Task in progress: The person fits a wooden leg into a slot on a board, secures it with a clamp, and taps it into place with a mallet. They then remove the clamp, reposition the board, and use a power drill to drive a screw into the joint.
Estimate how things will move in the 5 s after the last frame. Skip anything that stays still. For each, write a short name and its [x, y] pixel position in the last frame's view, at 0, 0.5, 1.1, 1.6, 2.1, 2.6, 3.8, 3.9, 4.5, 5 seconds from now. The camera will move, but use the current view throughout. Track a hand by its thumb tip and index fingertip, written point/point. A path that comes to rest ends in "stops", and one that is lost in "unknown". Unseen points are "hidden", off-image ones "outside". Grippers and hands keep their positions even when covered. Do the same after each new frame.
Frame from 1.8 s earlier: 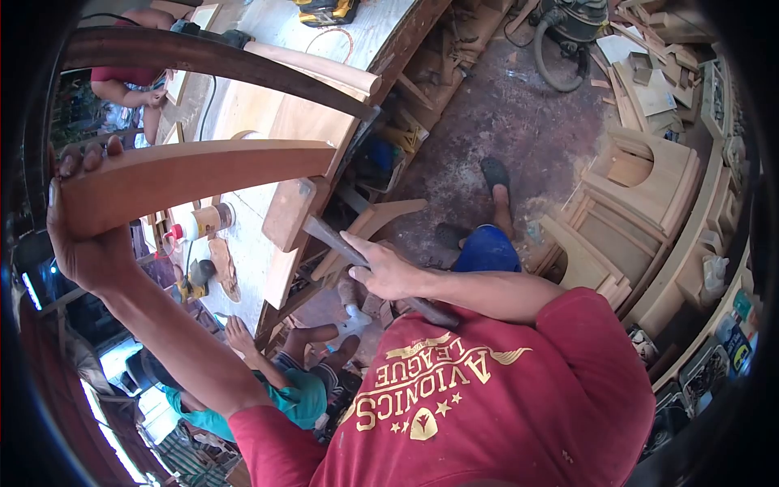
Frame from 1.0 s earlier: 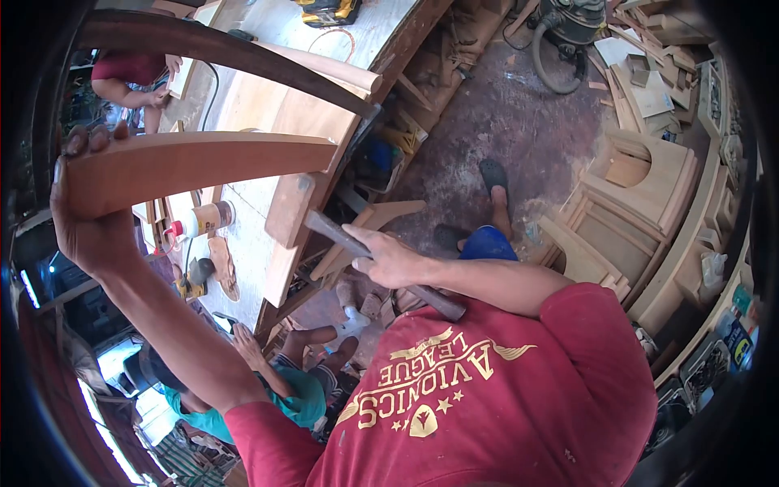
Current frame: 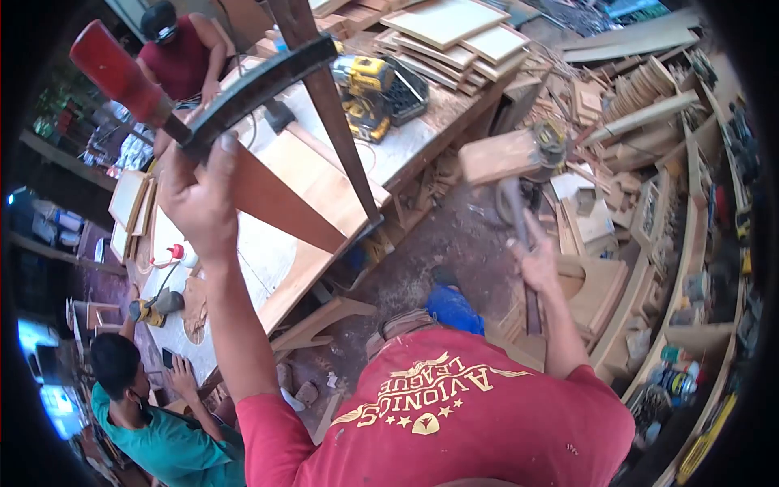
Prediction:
wooden mallet: [511, 185] [484, 28] [469, 20] stops
metal bar clamp with red handle: [304, 61] [304, 61] [304, 61] [304, 61] [304, 61] [304, 61] [310, 60] [308, 57] [305, 65] [237, 116]
tapered wooden leg: [270, 201] [270, 193] [290, 165] [290, 174] [275, 195] [267, 200] [267, 200] [267, 200] [278, 207] [280, 188]
left hand: [221, 136]/[204, 117] [267, 166]/[196, 179] [208, 149]/[181, 149] [191, 170]/[204, 158] [214, 160]/[192, 158] [323, 278]/[333, 266] [344, 261]/[342, 260] [349, 266]/[338, 269] [227, 116]/[187, 116] [201, 110]/[209, 113]
right hand: [511, 246]/[521, 217] [498, 53]/[494, 44] [496, 33]/[494, 24] [492, 38]/[489, 25] outside outside [291, 22]/outside [278, 12]/outside unknown

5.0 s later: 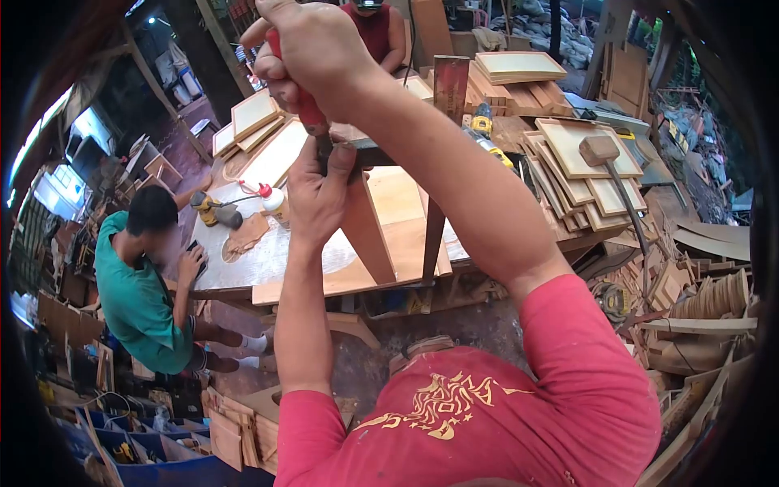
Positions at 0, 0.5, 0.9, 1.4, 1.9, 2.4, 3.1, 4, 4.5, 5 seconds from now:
metal bar clamp with red handle: [371, 155] [437, 142] [366, 149] [431, 139] [435, 142] [442, 141] [442, 122] [448, 141] [458, 137] [473, 169]
tapered wooden leg: [368, 229] [377, 230] [382, 230] [363, 232] [364, 230] [366, 232] [369, 233] [355, 214] [356, 218] [357, 229]
left hand: [348, 141]/[353, 139] [344, 141]/[347, 133] [349, 139]/[352, 140] [352, 139]/[347, 131] [351, 137]/[349, 124] [368, 150]/[349, 134] [361, 151]/[347, 136] [387, 283]/[379, 263] [363, 219]/[346, 183] [365, 194]/[355, 174]
right hand: outside/[245, 57] [275, 5]/[287, 18] [263, 9]/[281, 18] [420, 119]/[457, 63] [417, 161]/[405, 173] [428, 142]/[422, 159] [423, 146]/[418, 153] [423, 148]/[424, 169] [421, 165]/[418, 167] [412, 192]/[417, 200]

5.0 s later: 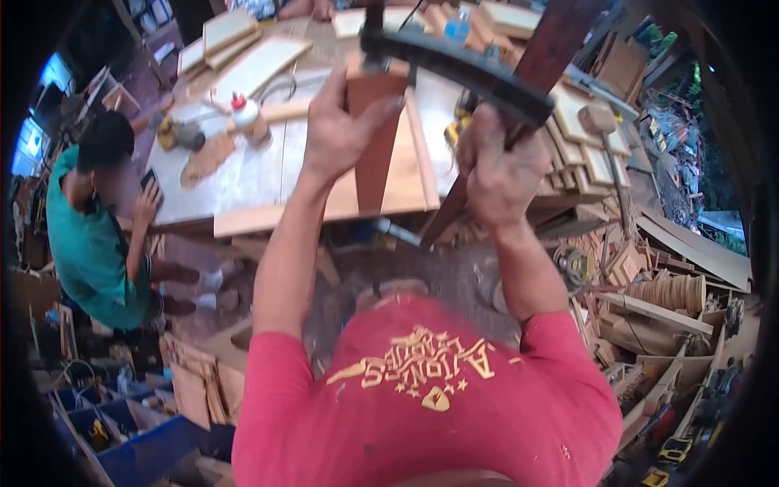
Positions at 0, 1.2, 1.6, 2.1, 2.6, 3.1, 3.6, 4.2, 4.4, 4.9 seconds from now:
metal bar clamp with red handle: [521, 102] [521, 119] [520, 124] [524, 134] [546, 146] [555, 152] [521, 161] [492, 154] [499, 153] [502, 157]
left hand: [398, 101]/[383, 77] outside [348, 164]/[335, 123] [367, 214]/[368, 184] [379, 221]/[379, 215] [377, 217]/[382, 212] [380, 228]/[380, 224] [372, 218]/[364, 192] stops
right hand: [481, 107]/[478, 117] [476, 124]/[471, 104] [473, 128]/[473, 109] [473, 131]/[470, 118] [469, 136]/[470, 124] [461, 144]/[449, 127] [438, 153]/[435, 126] [433, 151]/[424, 130] [438, 140]/[434, 129] [435, 148]/[433, 129]

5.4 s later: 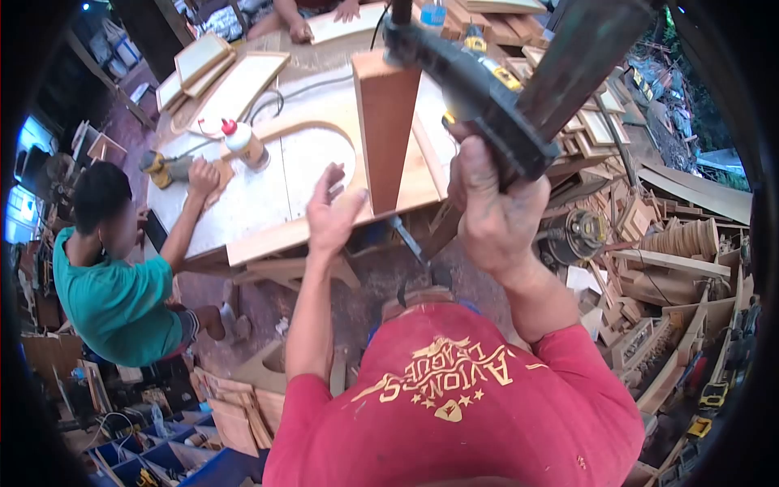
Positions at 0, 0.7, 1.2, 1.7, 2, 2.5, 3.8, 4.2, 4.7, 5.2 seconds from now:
wooden mallet: [598, 100] [598, 100] [598, 100] [598, 100] [598, 100] [598, 100] [611, 69] [431, 100] [379, 160] [390, 138]
metal bar clamp with red handle: [523, 144] [532, 148] [527, 147] [523, 147] [520, 146] [470, 158] [407, 208] [427, 203] [418, 213] [435, 195]
tapered wooden leg: [386, 131] [386, 131] [386, 131] [386, 131] [386, 131] [386, 131] [399, 131] [400, 127] [397, 130] [406, 129]

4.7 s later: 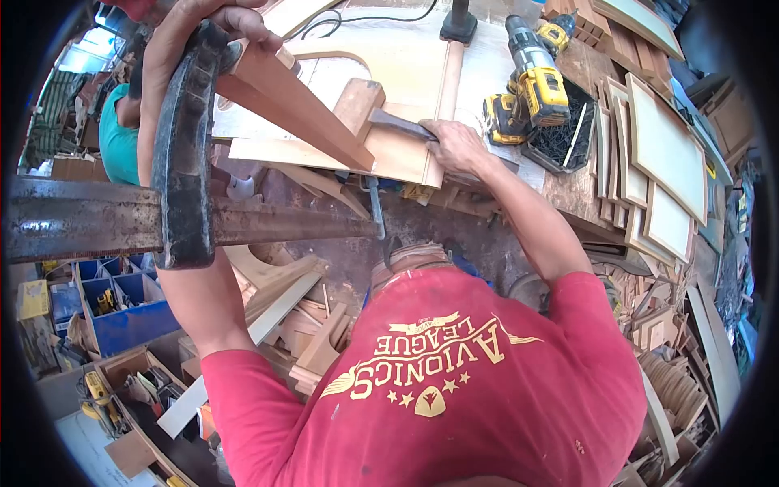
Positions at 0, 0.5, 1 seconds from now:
wooden mallet: [380, 117] [399, 99] [375, 82]
metal bar clamp with red handle: [185, 222] [183, 217] [217, 178]
tapered wooden leg: [296, 110] [301, 112] [295, 126]
right hand: [433, 142]/[424, 122] [441, 142]/[441, 121] [380, 63]/[399, 15]

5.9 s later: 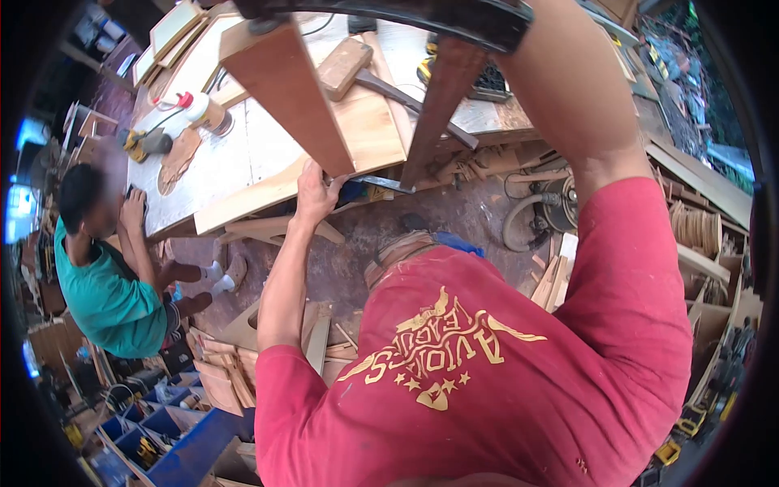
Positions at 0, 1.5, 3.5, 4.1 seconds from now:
metal bar clamp with red handle: [469, 24] [449, 33] hidden hidden

